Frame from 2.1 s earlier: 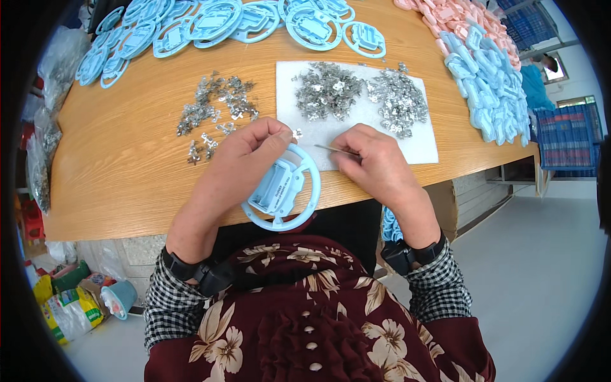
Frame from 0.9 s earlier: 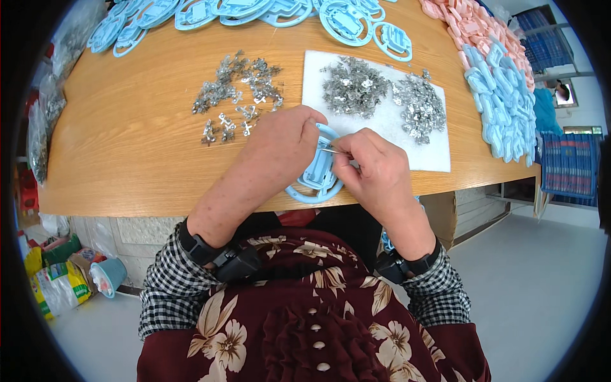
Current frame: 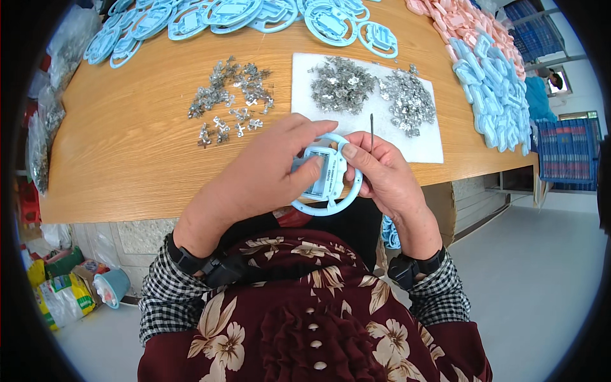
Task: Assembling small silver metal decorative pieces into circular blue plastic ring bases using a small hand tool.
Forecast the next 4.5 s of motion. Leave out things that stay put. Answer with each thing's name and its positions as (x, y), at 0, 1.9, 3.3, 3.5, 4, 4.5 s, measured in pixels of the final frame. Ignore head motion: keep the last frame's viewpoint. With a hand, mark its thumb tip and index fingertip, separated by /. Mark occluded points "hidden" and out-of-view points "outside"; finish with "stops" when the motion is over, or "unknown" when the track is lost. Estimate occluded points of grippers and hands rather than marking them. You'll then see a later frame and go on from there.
blue plastic ring base: (323, 175) (444, 213) hidden hidden hidden hidden
blue plastic ring base: (378, 39) (378, 39) (364, 31) (358, 28) stops
small metal screwdriver: (372, 137) (471, 227) hidden hidden hidden hidden
left hand: (313, 158)/(326, 127) (325, 142)/(336, 138) (365, 48)/(376, 25) (365, 42)/(376, 21) (357, 38)/(367, 17) (352, 38)/(364, 15)
right hand: (348, 143)/(337, 150) (464, 221)/(464, 220) (464, 185)/(453, 182) (463, 187)/(451, 195) (445, 196)/(433, 195) (439, 194)/(427, 199)

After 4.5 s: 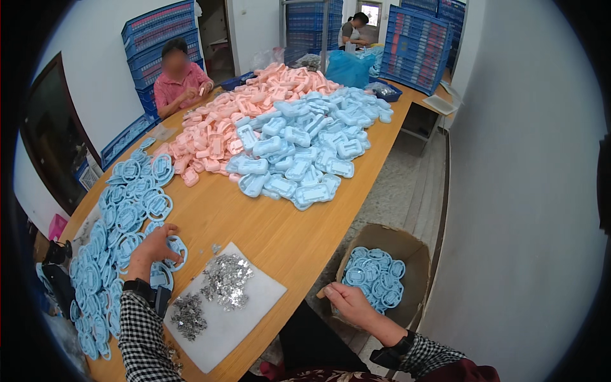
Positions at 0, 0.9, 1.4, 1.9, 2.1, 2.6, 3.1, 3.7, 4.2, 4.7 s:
blue plastic ring base: (173, 252) (165, 219) (217, 359) (225, 359) (224, 358) (217, 354) (215, 372) (213, 374) (225, 373) (227, 371)
small metal screwdriver: hidden (277, 274) (254, 328) (233, 329) (235, 331) (235, 327) (214, 268) (182, 274) (178, 324) (197, 329)
left hand: (179, 261)/(174, 230) (163, 228)/(145, 186) (229, 364)/(207, 327) (204, 356)/(213, 344) (202, 356)/(213, 345) (191, 351)/(201, 337) (202, 354)/(213, 349) (203, 357)/(214, 352) (209, 358)/(217, 354) (211, 356)/(220, 352)
right hand: (327, 291)/(327, 299) (264, 280)/(263, 286) (247, 336)/(245, 337) (230, 340)/(232, 343) (230, 339)/(233, 344) (228, 339)/(230, 340) (215, 276)/(216, 270) (186, 286)/(187, 280) (180, 331)/(178, 324) (197, 336)/(192, 332)

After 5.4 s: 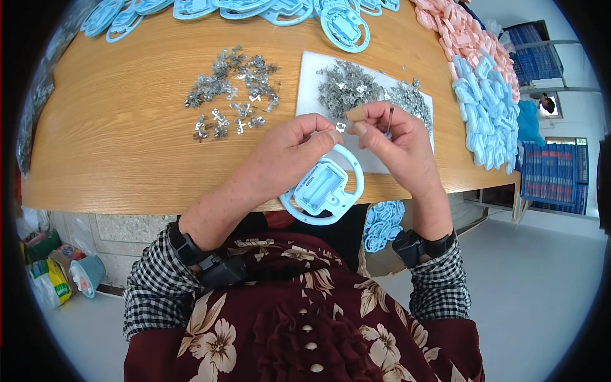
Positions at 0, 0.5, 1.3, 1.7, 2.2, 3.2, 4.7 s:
blue plastic ring base: (322, 185) (323, 178) (338, 123) (331, 160) (323, 155) (323, 157) (305, 164)
small metal screwdriver: (390, 124) (376, 114) (396, 144) (399, 152) (378, 151) (378, 153) (393, 157)
small silver metal piece: (341, 127) (362, 127) (360, 156) (365, 168) (349, 147) (350, 149) hidden
left hand: (335, 135)/(339, 145) (330, 136)/(338, 142) (304, 105)/(312, 101) (337, 157)/(328, 126) (330, 145)/(320, 123) (331, 144)/(320, 122) (314, 142)/(332, 136)
right hand: (356, 129)/(355, 123) (372, 129)/(370, 128) (366, 158)/(361, 159) (372, 164)/(367, 157) (352, 152)/(358, 145) (354, 154)/(359, 148) (356, 155)/(349, 147)

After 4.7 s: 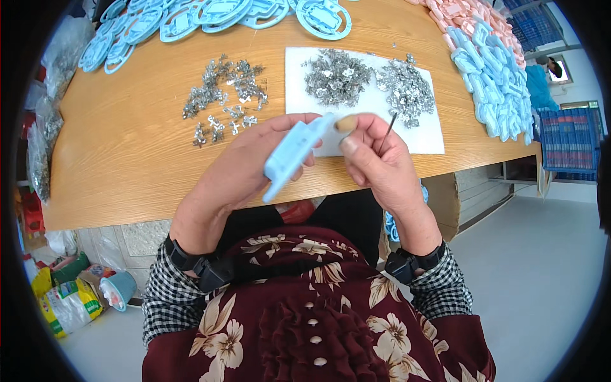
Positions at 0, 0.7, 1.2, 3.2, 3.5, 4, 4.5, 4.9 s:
blue plastic ring base: (297, 155) (302, 187) (300, 152) (328, 163) (313, 159) stops
small metal screwdriver: (387, 136) (365, 124) (402, 114) (381, 109) (359, 129) (329, 148) hidden hidden
small silver metal piece: hidden hidden hidden (347, 117) (330, 138) hidden hidden hidden
left hand: (300, 132)/(322, 124) (286, 168)/(295, 140) (297, 144)/(290, 117) (339, 118)/(337, 125) (308, 114)/(312, 113) stops
right hand: (345, 139)/(341, 132) (340, 130)/(338, 116) (398, 117)/(400, 112) (355, 122)/(354, 126) (336, 144)/(343, 140) (330, 147)/(328, 136) (352, 147)/(350, 134) (361, 155)/(339, 134)

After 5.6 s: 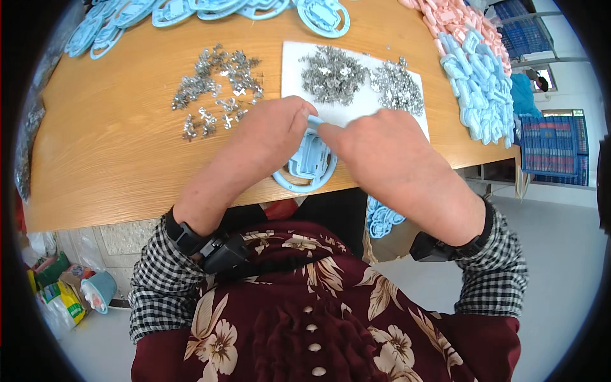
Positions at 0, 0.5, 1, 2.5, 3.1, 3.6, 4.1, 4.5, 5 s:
blue plastic ring base: (305, 155) (336, 166) (300, 148) (279, 208) (280, 189) (298, 186) (302, 174) (305, 168) (303, 158)
small metal screwdriver: hidden (374, 129) (344, 131) (248, 112) (330, 114) (342, 116) (352, 112) (345, 106) (345, 135)
small silver metal piece: hidden hidden hidden hidden (304, 133) (320, 137) (319, 121) (323, 118) hidden
left hand: (304, 110)/(305, 115) (319, 139)/(331, 125) (312, 136)/(335, 130) (297, 176)/(308, 176) (295, 138)/(297, 146) (316, 139)/(311, 142) (310, 123)/(309, 131) (316, 119)/(313, 125) (295, 111)/(302, 114)
right hand: (353, 153)/(343, 141) (373, 138)/(347, 143) (325, 146)/(333, 113) (263, 114)/(257, 107) (319, 134)/(320, 131) (330, 142)/(331, 138) (323, 133)/(331, 132) (331, 125)/(328, 130) (334, 151)/(339, 147)

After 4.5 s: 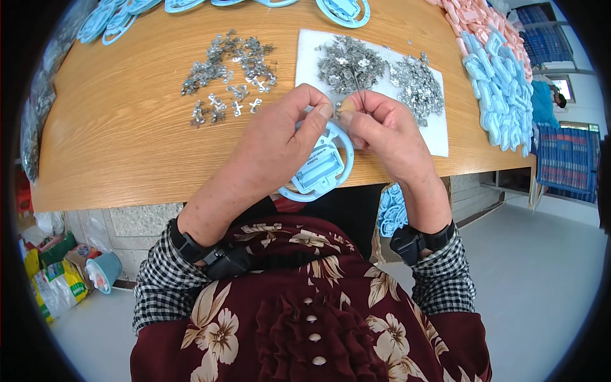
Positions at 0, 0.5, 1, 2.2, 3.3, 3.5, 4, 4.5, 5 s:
blue plastic ring base: (315, 161) (314, 150) (314, 152) (314, 153) (309, 142) (306, 143) (306, 139) (301, 129) (301, 125)
small metal screwdriver: (361, 97) (359, 129) (360, 127) (331, 178) (383, 149) (371, 137) (367, 111) (339, 137) (377, 152)
left hand: (329, 110)/(326, 116) (308, 101)/(315, 105) (310, 106)/(318, 109) (311, 105)/(318, 108) (331, 121)/(346, 118) (321, 112)/(340, 131) (331, 121)/(345, 109) (316, 95)/(341, 90) (307, 82)/(341, 80)
right hand: (345, 117)/(341, 122) (347, 144)/(352, 140) (345, 143)/(355, 135) (342, 172)/(341, 153) (357, 135)/(357, 128) (336, 138)/(337, 135) (365, 128)/(361, 122) (341, 141)/(336, 109) (358, 140)/(364, 114)

